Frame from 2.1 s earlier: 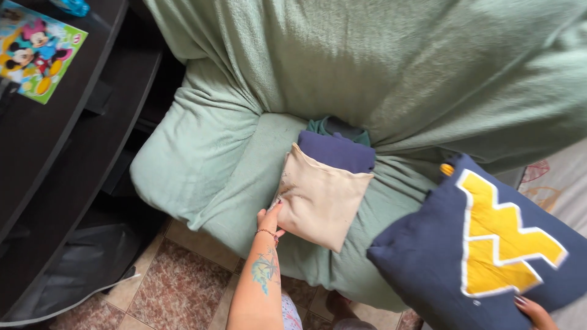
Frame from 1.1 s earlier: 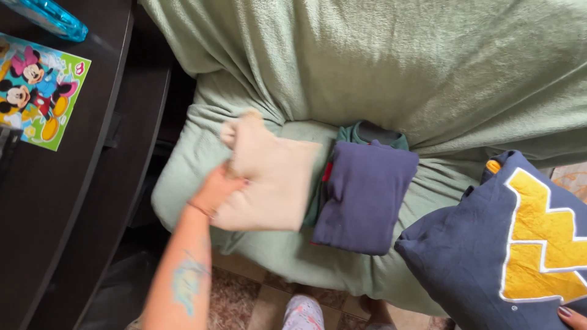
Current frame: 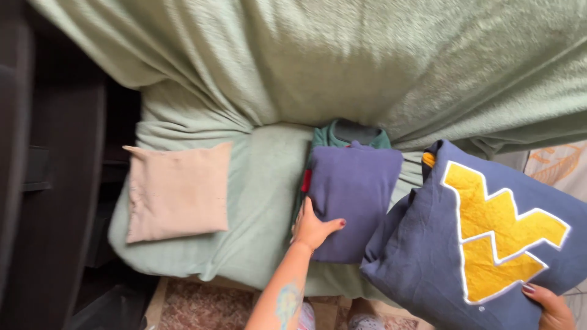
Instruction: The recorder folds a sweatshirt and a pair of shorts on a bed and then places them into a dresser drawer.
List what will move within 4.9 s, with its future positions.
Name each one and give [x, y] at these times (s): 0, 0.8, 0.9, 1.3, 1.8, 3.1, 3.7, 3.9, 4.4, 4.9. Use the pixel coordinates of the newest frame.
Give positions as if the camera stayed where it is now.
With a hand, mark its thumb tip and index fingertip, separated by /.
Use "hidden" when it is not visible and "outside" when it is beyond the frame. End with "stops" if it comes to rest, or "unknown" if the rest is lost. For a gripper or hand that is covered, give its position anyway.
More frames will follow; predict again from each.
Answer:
navy sweatshirt with yellow WV logo: [482, 237] [473, 201] [473, 204] [484, 212] [503, 191] [503, 191] [447, 218] [449, 210] [351, 172] [314, 158]
stack of folded blue and green sweatshirts: [352, 197] [369, 189] [368, 191] [360, 194] [353, 196] [553, 233] [529, 230] [527, 230] [420, 204] [372, 189]
left hand: [342, 224]/[306, 195] [344, 198]/[320, 182] [344, 199]/[316, 182] [328, 200]/[299, 191] [321, 190]/[307, 183] [487, 217]/[462, 203] [418, 207]/[427, 210] [427, 205]/[437, 206] [342, 189]/[342, 180] [311, 202]/[305, 192]
right hand: [531, 289]/[522, 282] [476, 218]/[473, 204] [481, 221]/[477, 207] [501, 228]/[504, 212] [384, 194]/[387, 197] [561, 244]/outside [582, 256]/outside [579, 271]/outside [420, 260]/[470, 219] [386, 207]/[408, 185]

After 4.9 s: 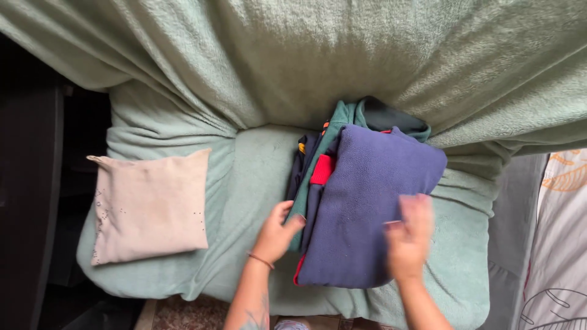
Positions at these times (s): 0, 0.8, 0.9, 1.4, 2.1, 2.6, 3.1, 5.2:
stack of folded blue and green sweatshirts: [365, 202] [350, 202] [350, 202] [350, 202] [350, 202] [350, 202] hidden hidden
left hand: [296, 216]/[291, 203] [316, 226]/[297, 196] [338, 229]/[332, 200] [351, 266]/[353, 231] outside outside outside unknown
right hand: [381, 224]/[407, 199] [352, 224]/[374, 198] [352, 226]/[362, 201] [429, 297]/[442, 255] outside outside outside unknown

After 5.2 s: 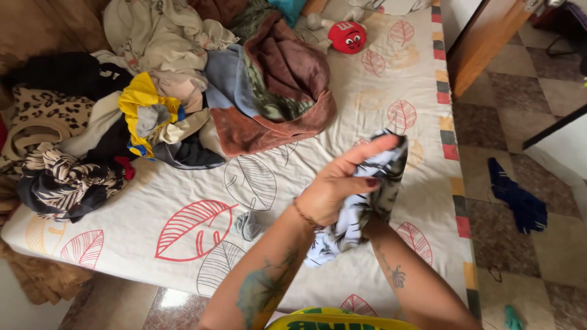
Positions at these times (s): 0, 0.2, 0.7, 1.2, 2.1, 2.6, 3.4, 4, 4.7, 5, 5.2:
white palm-print shorts: [360, 202] [338, 202] [316, 175] [293, 193] [313, 185] [308, 174] [344, 182] [383, 191] [363, 190] stops
left hand: [375, 192]/[394, 148] [324, 172]/[334, 131] [241, 133]/[241, 119] [281, 148]/[293, 134] [246, 154]/[250, 134] [228, 97]/[222, 87] [252, 135]/[253, 129] [321, 119]/[317, 105] [293, 156]/[289, 149] [324, 247]/[324, 247] [343, 248]/[341, 255]
right hand: [386, 190]/[391, 162] [354, 182]/[335, 174] [421, 150]/[380, 139] [333, 169]/[345, 132] [375, 202]/[389, 193] [370, 198]/[371, 193] [442, 188]/[449, 179] [489, 160]/[495, 160] [365, 263]/[358, 252] [401, 240]/[405, 233] [429, 232]/[447, 235]

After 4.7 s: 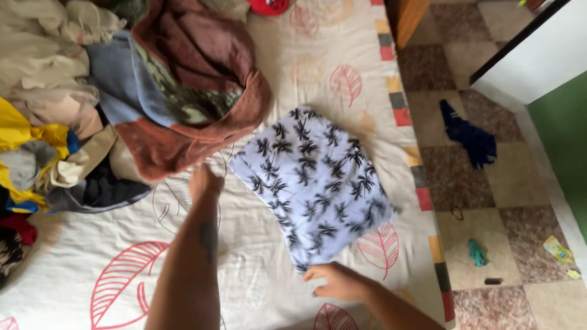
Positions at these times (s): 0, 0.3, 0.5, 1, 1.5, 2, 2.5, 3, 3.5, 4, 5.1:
white palm-print shorts: [312, 188] [312, 188] [308, 188] [314, 227] [308, 228] [311, 225] [315, 186] [307, 251] [303, 221] [306, 220] [302, 232]
left hand: [217, 175]/[211, 167] [279, 263]/[280, 260] [300, 258]/[299, 264] [273, 305]/[269, 309] [268, 233]/[268, 236] [268, 240]/[260, 233] [231, 200]/[230, 181] [212, 242]/[212, 235] [251, 245]/[245, 249] [251, 261]/[250, 261] [254, 221]/[254, 206]
right hand: [319, 288]/[309, 276] [357, 234]/[361, 224] [385, 215]/[402, 214] [379, 290]/[384, 292] [355, 214]/[360, 197] [368, 214]/[373, 205] [392, 182]/[389, 165] [399, 203]/[397, 193] [351, 226]/[365, 223] [361, 245]/[365, 249] [338, 199]/[328, 186]

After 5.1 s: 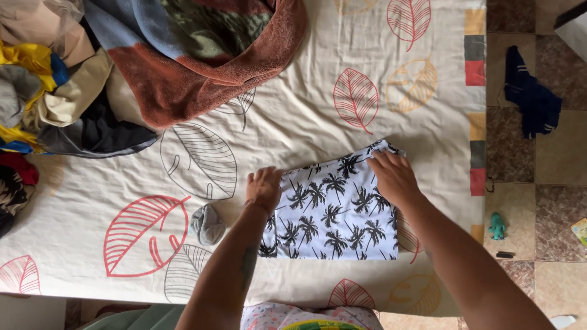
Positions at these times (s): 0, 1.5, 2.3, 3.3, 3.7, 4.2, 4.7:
white palm-print shorts: [332, 209] [328, 222] [328, 223] [334, 213] [330, 206] [328, 210] [326, 232]
left hand: [278, 188]/[279, 171] [272, 212]/[277, 211] [316, 233]/[322, 222] [352, 182]/[353, 178] [344, 171]/[354, 166] [304, 185]/[303, 174] [270, 243]/[276, 236]
right hand: [381, 176]/[371, 160] [384, 247]/[381, 242] [383, 232]/[389, 221] [398, 209]/[399, 208] [385, 202]/[401, 171] [374, 193]/[377, 175] [382, 245]/[378, 237]

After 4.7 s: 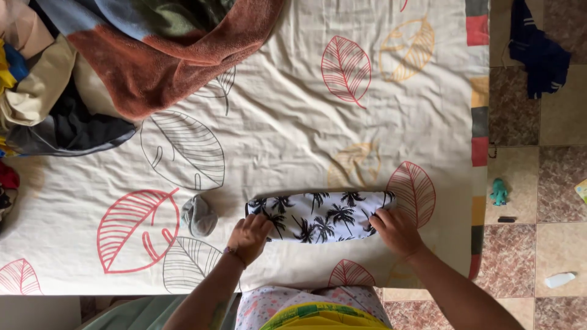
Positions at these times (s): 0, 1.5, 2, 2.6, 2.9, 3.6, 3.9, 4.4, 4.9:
white palm-print shorts: [320, 216] [301, 215] [299, 213] [276, 215] [289, 216] [295, 215] [292, 216] [266, 216] [272, 231]
left hand: [263, 231]/[269, 224] [342, 207]/[341, 207] [316, 204]/[315, 205] [284, 213]/[283, 207] [297, 221]/[304, 212] [309, 218]/[301, 216] [301, 220]/[290, 216] [261, 230]/[258, 225] [270, 239]/[253, 220]
right hand: [378, 225]/[374, 218] [329, 238]/[340, 215] [337, 215]/[339, 207] [298, 234]/[286, 218] [331, 202]/[331, 201] [323, 210]/[332, 202] [313, 219]/[318, 205] [278, 235]/[262, 212] [254, 225]/[266, 206]

